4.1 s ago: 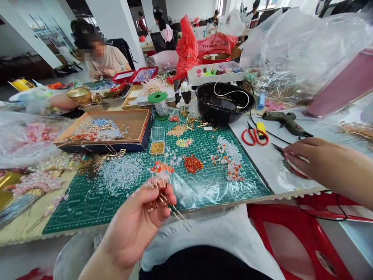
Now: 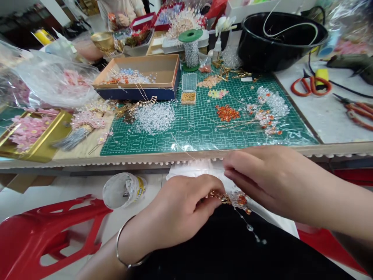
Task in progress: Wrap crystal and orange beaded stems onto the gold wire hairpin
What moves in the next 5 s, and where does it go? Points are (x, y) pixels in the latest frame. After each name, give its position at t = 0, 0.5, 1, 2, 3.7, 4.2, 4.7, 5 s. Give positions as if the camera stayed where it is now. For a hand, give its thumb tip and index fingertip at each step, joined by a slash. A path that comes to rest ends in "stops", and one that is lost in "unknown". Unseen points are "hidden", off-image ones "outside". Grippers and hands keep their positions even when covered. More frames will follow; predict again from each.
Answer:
gold hairpin with crystal and orange beads: (226, 199) (224, 191) (224, 198) (218, 193) (225, 204) (232, 215) (227, 214) (229, 205)
bunch of crystal and orange beaded stems: hidden hidden hidden hidden hidden (272, 183) (274, 188) (275, 191)
left hand: (217, 200)/(223, 201) (215, 194)/(221, 186) (215, 199)/(222, 196) (210, 192)/(214, 189) (217, 203)/(222, 198) (225, 214)/(232, 222) (228, 212)/(224, 210) (239, 177)/(232, 187)
right hand: (233, 172)/(236, 179) (250, 165)/(249, 169) unknown

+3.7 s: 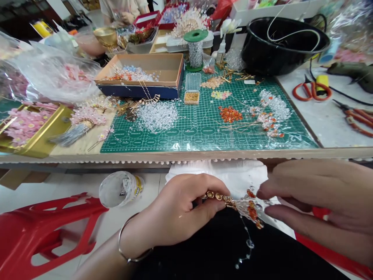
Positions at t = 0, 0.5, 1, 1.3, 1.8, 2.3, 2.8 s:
gold hairpin with crystal and orange beads: (232, 204) (242, 215) (234, 214) (236, 205) (230, 204) (222, 207) (221, 208)
bunch of crystal and orange beaded stems: hidden (278, 184) (280, 189) (281, 192) (283, 197) (273, 196) hidden
left hand: (224, 203)/(228, 198) (234, 214)/(241, 222) (235, 212)/(231, 210) (248, 177)/(238, 188) (228, 177)/(231, 191) (234, 175)/(229, 193) (236, 176)/(227, 192)

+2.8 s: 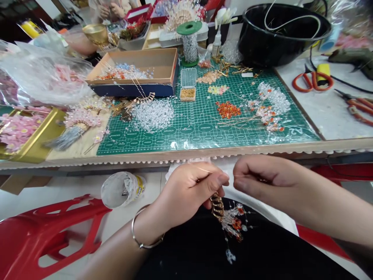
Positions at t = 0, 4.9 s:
gold hairpin with crystal and orange beads: (219, 210) (198, 170)
left hand: (234, 176)/(225, 192) (196, 174)/(189, 173)

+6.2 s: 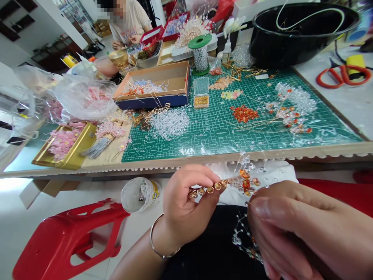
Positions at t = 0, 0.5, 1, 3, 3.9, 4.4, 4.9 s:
gold hairpin with crystal and orange beads: (225, 184) (229, 180) (221, 164) (226, 177) (237, 186) (233, 188) (243, 201)
bunch of crystal and orange beaded stems: (248, 240) (247, 216) (246, 200) hidden hidden hidden (267, 193)
left hand: (219, 187)/(214, 189) (224, 186)/(229, 188) (222, 166)/(210, 165) (220, 181)/(225, 180) (238, 190)/(230, 187) (244, 194)/(228, 189) (255, 213)/(239, 199)
right hand: (241, 204)/(297, 279) (235, 186)/(256, 222) (254, 186)/(251, 173) (277, 199)/(232, 171) (260, 192)/(246, 177) (247, 186)/(253, 191) (257, 203)/(256, 207)

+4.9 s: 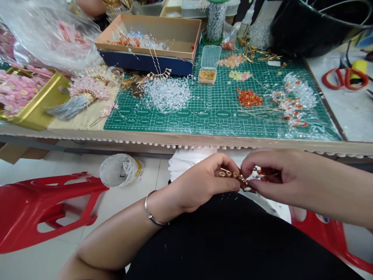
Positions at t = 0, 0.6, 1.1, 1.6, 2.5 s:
gold hairpin with crystal and orange beads: (239, 179) (239, 192) (236, 191) (235, 187) (250, 176)
bunch of crystal and orange beaded stems: (263, 173) (267, 186) (264, 183) (267, 177) (273, 164)
left hand: (255, 189)/(238, 176) (248, 192)/(243, 183) (250, 193)/(241, 179) (243, 183)/(238, 168) (227, 187)/(239, 198)
right hand: (251, 182)/(249, 186) (254, 200)/(254, 200) (251, 196)/(252, 197) unknown

